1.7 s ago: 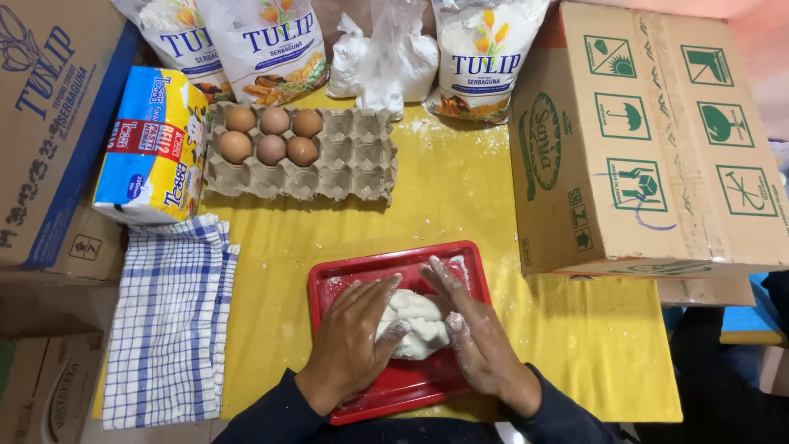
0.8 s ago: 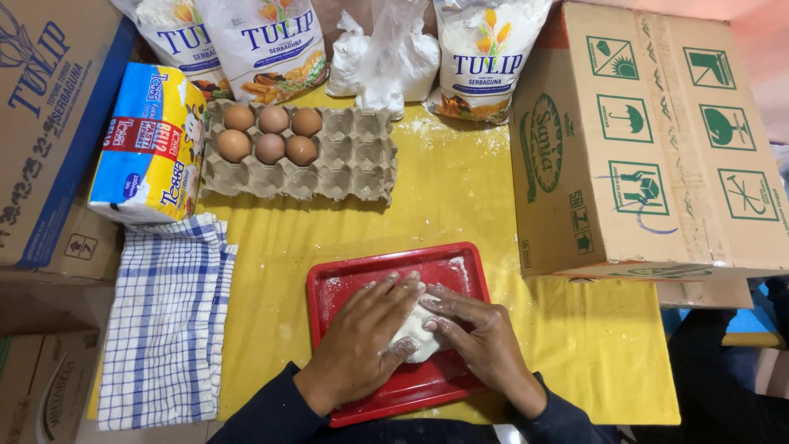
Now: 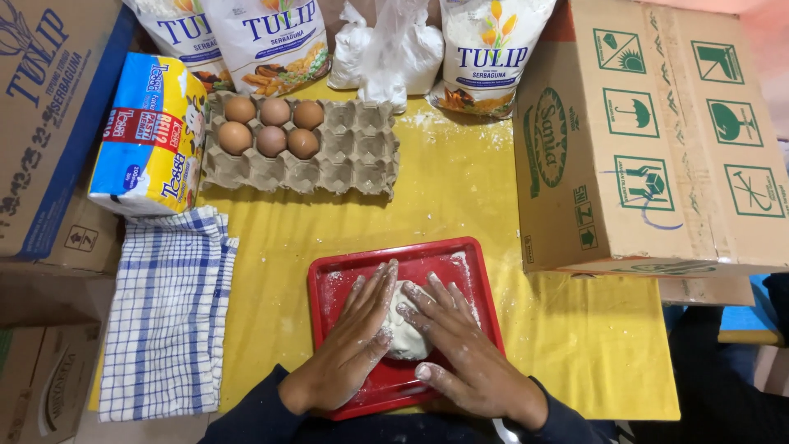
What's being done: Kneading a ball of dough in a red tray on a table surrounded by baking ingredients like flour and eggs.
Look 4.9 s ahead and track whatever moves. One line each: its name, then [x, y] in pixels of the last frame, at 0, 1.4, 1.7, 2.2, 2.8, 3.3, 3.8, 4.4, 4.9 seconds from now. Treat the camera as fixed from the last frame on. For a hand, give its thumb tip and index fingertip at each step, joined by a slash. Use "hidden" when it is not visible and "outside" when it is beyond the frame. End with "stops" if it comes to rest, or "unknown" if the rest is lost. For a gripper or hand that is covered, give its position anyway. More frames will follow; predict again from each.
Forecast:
ball of white dough: [407, 323] [406, 322] [404, 320] [405, 323] [406, 338] [409, 347] [404, 354] [401, 352] [410, 353]
left hand: [389, 335]/[395, 272] [393, 363]/[415, 324] [383, 351]/[384, 294] [379, 361]/[379, 291] [399, 404]/[389, 284] [402, 377]/[403, 306] [405, 378]/[388, 285] [400, 371]/[394, 280] [399, 397]/[399, 308]
right hand: [418, 371]/[401, 308] [455, 334]/[439, 313] [439, 361]/[426, 313] [440, 348]/[433, 271] [425, 371]/[422, 311] [415, 400]/[402, 291] [416, 405]/[402, 322] [410, 399]/[389, 303] [439, 409]/[407, 313]

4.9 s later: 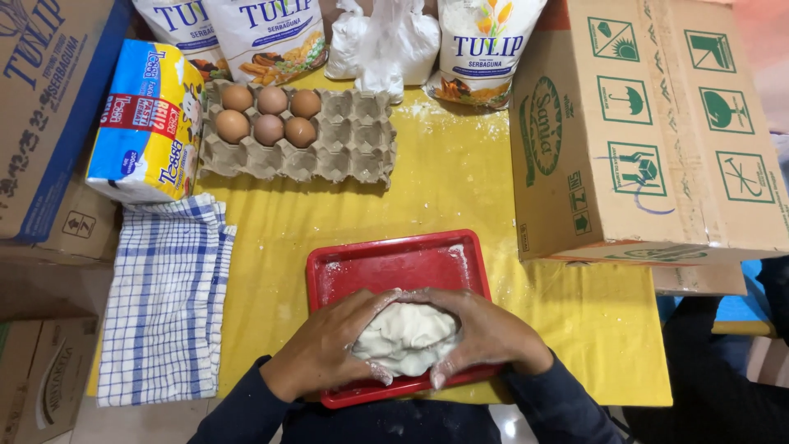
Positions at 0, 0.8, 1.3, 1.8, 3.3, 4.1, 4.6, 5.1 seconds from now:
ball of white dough: [406, 337] [408, 341] [441, 325] [406, 316] [403, 294] [422, 344] [413, 338] [405, 327]
left hand: [395, 380]/[394, 293] [383, 376]/[390, 314] [374, 358]/[391, 344] [390, 345]/[385, 274] [402, 319]/[397, 276] [373, 332]/[400, 263] [371, 325]/[390, 240] [329, 275]/[376, 237]
right hand: [433, 390]/[402, 298] [442, 369]/[421, 305] [476, 351]/[480, 323] [428, 361]/[428, 270] [421, 321]/[405, 276] [496, 334]/[435, 265] [490, 371]/[466, 265] [419, 354]/[412, 291]

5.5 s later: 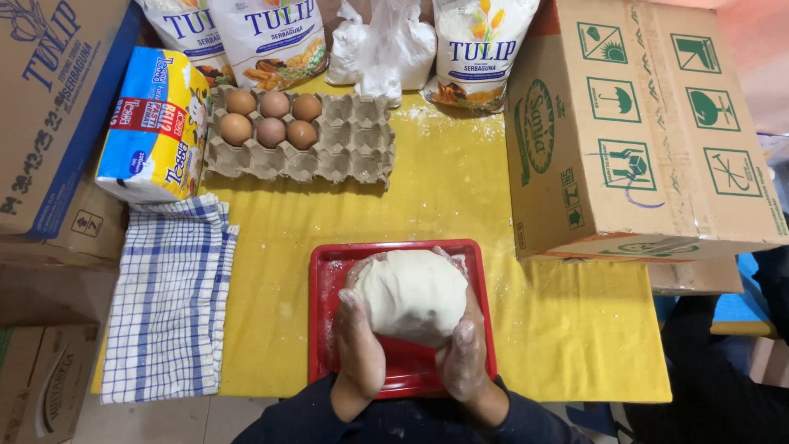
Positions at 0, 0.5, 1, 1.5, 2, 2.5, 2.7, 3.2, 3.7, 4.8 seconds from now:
ball of white dough: [409, 295] [422, 353] [409, 380] [403, 376] [412, 320] [405, 327] [421, 352] [413, 339] [401, 341] [591, 349]
left hand: [344, 295]/[374, 262] [373, 284]/[412, 312] [327, 308]/[380, 235] [348, 285]/[375, 233] [434, 375]/[391, 268] [404, 345]/[392, 282] [431, 378]/[424, 300] [424, 367]/[414, 282] [393, 376]/[392, 277] [295, 267]/[332, 258]
right hand: [470, 319]/[448, 257] [488, 321]/[446, 308] [490, 376]/[430, 264] [450, 352]/[373, 296] [442, 298]/[452, 301] [509, 298]/[478, 223] [510, 333]/[440, 242] [506, 317]/[452, 228] [461, 320]/[459, 231] [548, 215]/[490, 240]

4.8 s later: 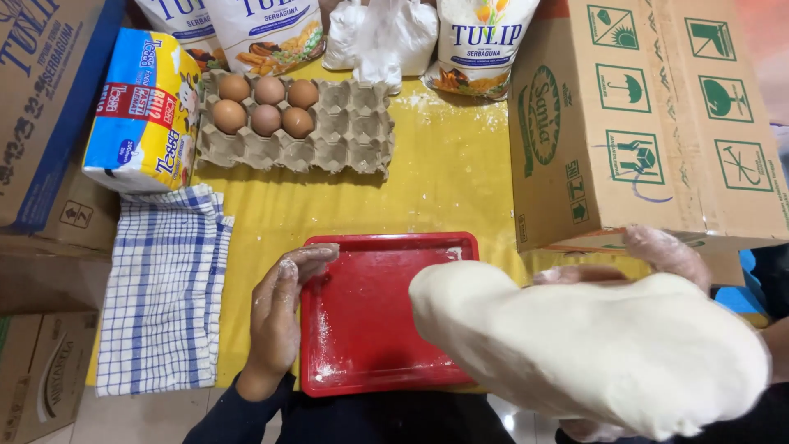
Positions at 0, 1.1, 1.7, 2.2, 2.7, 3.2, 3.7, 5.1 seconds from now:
ball of white dough: [592, 352] [403, 300] [405, 316] [412, 335] [415, 317] [414, 314] [415, 325] [409, 341]
left hand: [289, 264]/[328, 253] [405, 327]/[372, 261] [414, 356]/[377, 277] [413, 393]/[395, 309] [423, 375]/[380, 258] [408, 317]/[393, 261] [387, 308]/[396, 293] [384, 296]/[405, 271]
right hand: [551, 213]/[490, 236] [425, 298]/[420, 242] [418, 326]/[413, 278] [425, 398]/[428, 271] [427, 370]/[441, 274] [434, 349]/[435, 254] [434, 321]/[417, 286] [444, 340]/[418, 260]

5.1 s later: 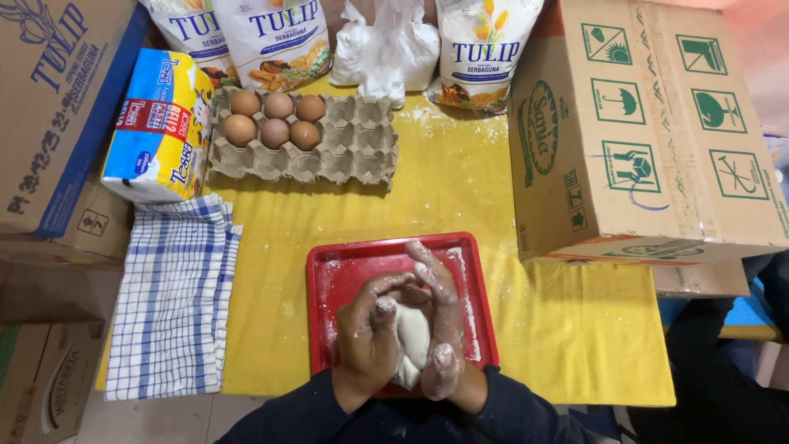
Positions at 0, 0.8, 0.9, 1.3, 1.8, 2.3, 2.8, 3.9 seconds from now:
ball of white dough: [411, 342] [399, 311] [399, 311] [398, 308] [405, 306] [404, 310] stops
left hand: [386, 298]/[407, 275] [394, 344]/[391, 270] [395, 344]/[389, 274] [402, 355]/[394, 266] [401, 335]/[404, 275] [402, 321]/[409, 283] [399, 336]/[409, 291] [402, 339]/[396, 273]
right hand: [444, 339]/[419, 263] [390, 331]/[399, 275] [395, 333]/[398, 273] [417, 343]/[407, 265] [426, 321]/[410, 258] [408, 334]/[405, 261] [420, 331]/[409, 269] [415, 332]/[418, 275]

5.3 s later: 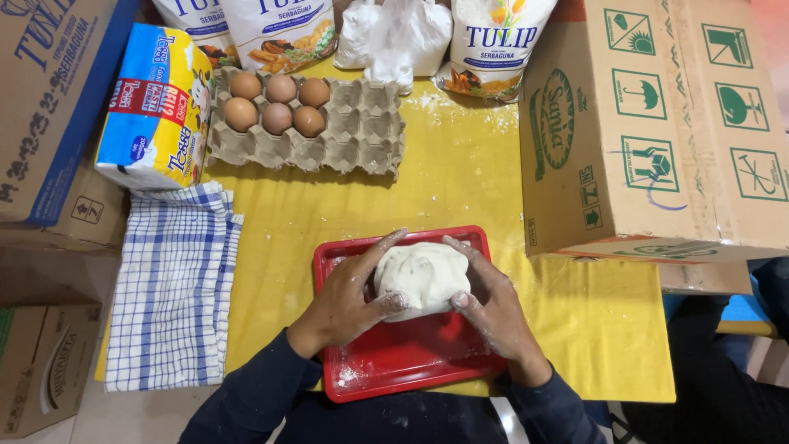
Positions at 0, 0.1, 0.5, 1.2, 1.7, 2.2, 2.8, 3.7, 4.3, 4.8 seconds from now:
ball of white dough: [420, 281] [420, 293] [426, 317] [432, 374] [410, 337] [447, 295] [420, 319] [421, 303] [420, 299] [425, 312]
left hand: [403, 303]/[406, 235] [403, 302]/[408, 247] [389, 280]/[409, 287] [397, 335]/[425, 257] [366, 273]/[420, 261] [411, 346]/[410, 255] [405, 360]/[419, 323] [423, 338]/[409, 299] [420, 289]/[403, 249] [417, 293]/[409, 292]
right hand: [454, 299]/[442, 242] [465, 310]/[440, 255] [454, 337]/[451, 286] [466, 417]/[477, 329] [504, 330]/[458, 242] [447, 325]/[473, 267] [432, 354]/[440, 322] [437, 342]/[458, 263] [438, 295]/[442, 250] [418, 340]/[430, 270]

